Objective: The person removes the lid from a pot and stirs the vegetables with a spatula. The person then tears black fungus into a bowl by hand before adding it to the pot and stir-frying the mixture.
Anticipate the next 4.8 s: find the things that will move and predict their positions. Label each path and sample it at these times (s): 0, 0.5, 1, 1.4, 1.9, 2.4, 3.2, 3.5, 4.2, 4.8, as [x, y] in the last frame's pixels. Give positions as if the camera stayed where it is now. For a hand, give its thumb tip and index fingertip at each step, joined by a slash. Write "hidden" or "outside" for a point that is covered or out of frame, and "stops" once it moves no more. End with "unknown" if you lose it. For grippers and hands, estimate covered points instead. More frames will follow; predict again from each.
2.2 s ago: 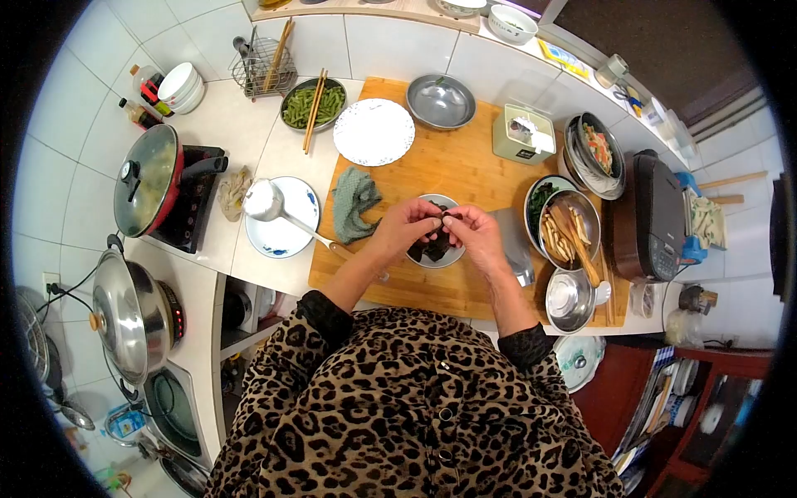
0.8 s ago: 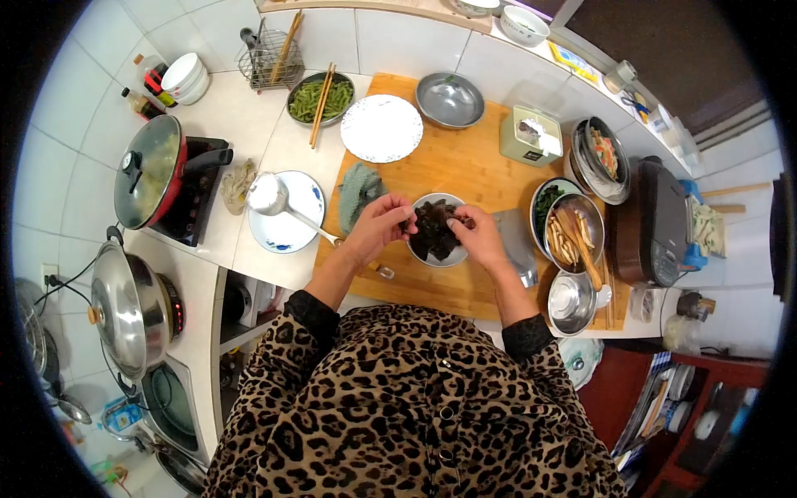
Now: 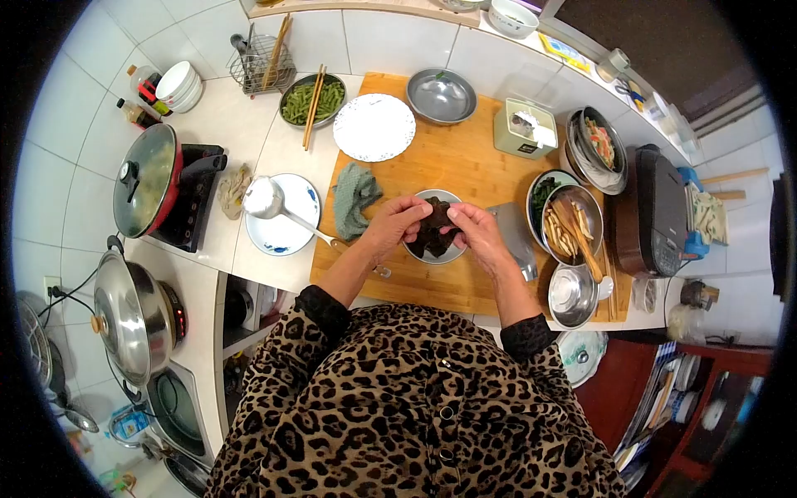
black fungus pieces: [435, 220] [423, 217] [416, 217] [410, 216] [419, 222] [406, 223] [431, 225] [428, 223] [432, 228] [433, 228]
left hand: [427, 207]/[426, 211] [403, 193]/[404, 197] [390, 190]/[398, 195] [395, 191]/[404, 199] [388, 202]/[396, 199] [389, 199]/[394, 206] [422, 212]/[426, 210] [413, 208]/[417, 210] [429, 218]/[429, 215] [432, 215]/[431, 222]
right hand: [447, 216]/[445, 214] [447, 213]/[446, 208] [445, 215]/[444, 205] [432, 247]/[421, 219] [439, 218]/[436, 211] [421, 246]/[424, 224] [441, 226]/[434, 216] [446, 220]/[438, 207] [441, 221]/[434, 202] [438, 218]/[436, 193]

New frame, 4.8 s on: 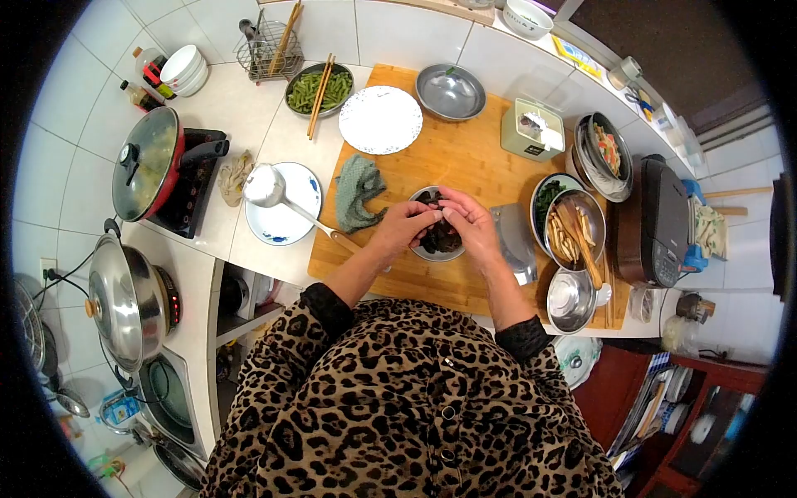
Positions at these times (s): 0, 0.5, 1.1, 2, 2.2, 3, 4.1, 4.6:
black fungus pieces: [436, 225] [434, 220] [420, 215] [425, 218] [417, 213] [423, 223] [429, 232] [427, 236]
left hand: [436, 212]/[434, 219] [421, 207]/[415, 213] [404, 194]/[401, 195] [410, 198]/[413, 200] [400, 194]/[409, 192] [416, 195]/[433, 208] [404, 218]/[409, 229] [391, 236]/[401, 242]
right hand: [442, 216]/[441, 190] [459, 207]/[457, 194] [428, 229]/[430, 212] [445, 228]/[445, 214] [428, 245]/[426, 229] [430, 234]/[432, 218] [457, 217]/[463, 215] [456, 213]/[464, 219]

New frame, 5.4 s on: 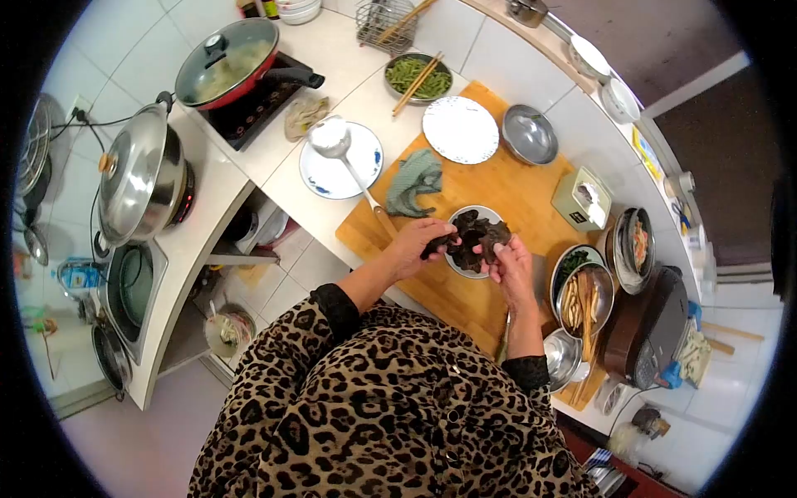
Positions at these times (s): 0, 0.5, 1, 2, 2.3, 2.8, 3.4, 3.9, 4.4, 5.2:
black fungus pieces: [472, 239] [479, 237] [483, 237] [477, 229] [475, 236] [476, 237] [474, 238] [462, 230] [455, 232] [469, 237]
left hand: [449, 226]/[455, 232] [475, 226]/[477, 230] [482, 225]/[483, 226] [472, 216]/[473, 219] [473, 235]/[471, 237] [467, 250]/[462, 250] [463, 228]/[465, 229] [453, 202]/[468, 221] [446, 200]/[449, 213] [452, 208]/[455, 213]
right hand: [499, 242]/[494, 237] [485, 247]/[487, 235] [490, 247]/[491, 238] [481, 230]/[480, 230] [478, 243]/[481, 241] [478, 253]/[484, 249] [498, 240]/[502, 233] [460, 244]/[463, 224] [478, 233]/[481, 214] [504, 235]/[501, 230]

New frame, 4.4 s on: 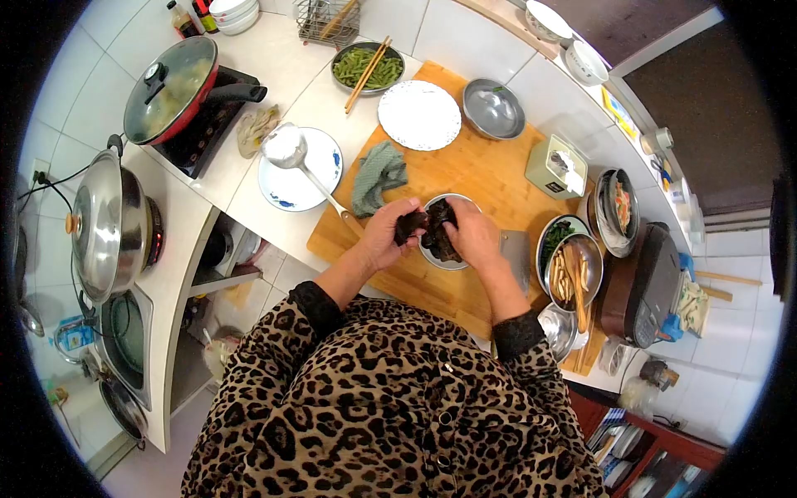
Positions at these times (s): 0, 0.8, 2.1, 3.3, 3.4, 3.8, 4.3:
black fungus pieces: [427, 228] [442, 231] stops
left hand: [411, 198]/[417, 210] [419, 205]/[423, 209] [433, 213]/[429, 215] [430, 211]/[428, 215] [434, 216]/[433, 218] [446, 227]/[449, 224] [453, 229]/[453, 227]
right hand: [452, 224]/[452, 204] [479, 222]/[475, 217] [472, 235]/[469, 229] [473, 229]/[473, 224] [470, 227]/[470, 220] [457, 230]/[460, 217] [457, 233]/[456, 222]

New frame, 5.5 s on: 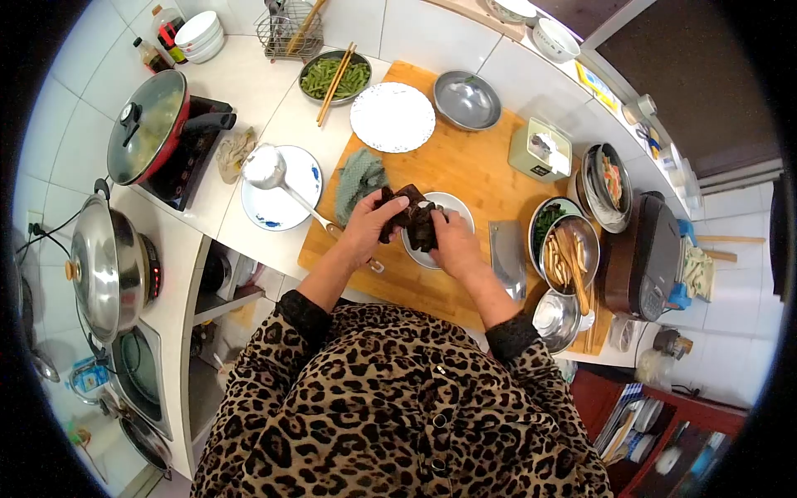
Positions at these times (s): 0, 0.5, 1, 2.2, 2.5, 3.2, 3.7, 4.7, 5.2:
black fungus pieces: [410, 215] [403, 216] [428, 228] [405, 223] [407, 224] [411, 225] [414, 227] [406, 229] [404, 228]
left hand: [404, 200]/[401, 200] [400, 202]/[396, 201] [416, 220]/[415, 217] [402, 214]/[403, 215] [398, 210]/[398, 209] [398, 211]/[399, 208] [395, 211]/[394, 208] [390, 219]/[392, 218] [389, 215]/[390, 213]
right hand: [434, 246]/[438, 214] [422, 221]/[427, 209] [468, 213]/[469, 214] [435, 240]/[443, 218] [432, 236]/[438, 216] [442, 221]/[443, 211] [460, 226]/[448, 209] [440, 226]/[443, 220] [437, 222]/[437, 217]

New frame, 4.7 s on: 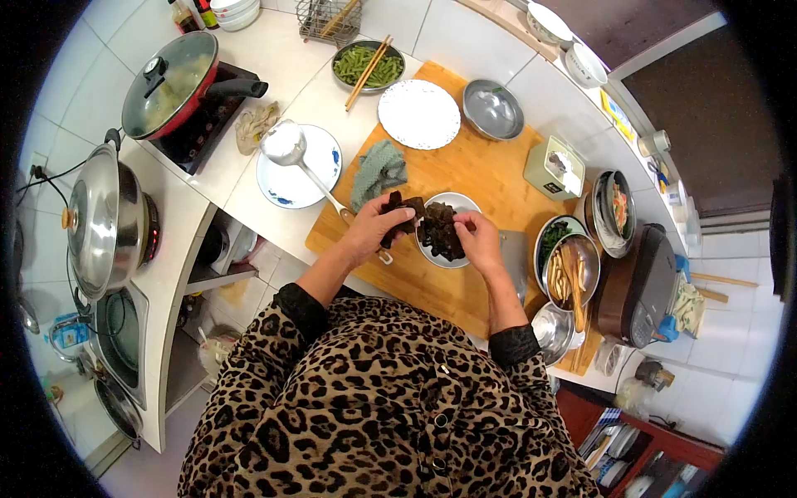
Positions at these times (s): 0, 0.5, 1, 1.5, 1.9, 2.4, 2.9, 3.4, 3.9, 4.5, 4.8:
black fungus pieces: [422, 224] [421, 223] [439, 226] [445, 234] [439, 232] [420, 219] [425, 221] [416, 218] [429, 222] [416, 218] [422, 216]
left hand: [411, 211]/[412, 211] [411, 206]/[412, 205] [442, 226]/[438, 227] [457, 225]/[455, 220] [454, 224]/[456, 225] [422, 193]/[423, 197] [412, 194]/[412, 197] [423, 196]/[420, 198] [421, 192]/[418, 196] stops
right hand: [454, 226]/[457, 221] [452, 222]/[452, 217] [462, 227]/[454, 216] [461, 226]/[458, 216] [454, 230]/[450, 215] [441, 248]/[450, 214] [455, 232]/[458, 207] [438, 240]/[438, 214] [456, 237]/[463, 214] [438, 243]/[439, 214] [458, 226]/[459, 212]

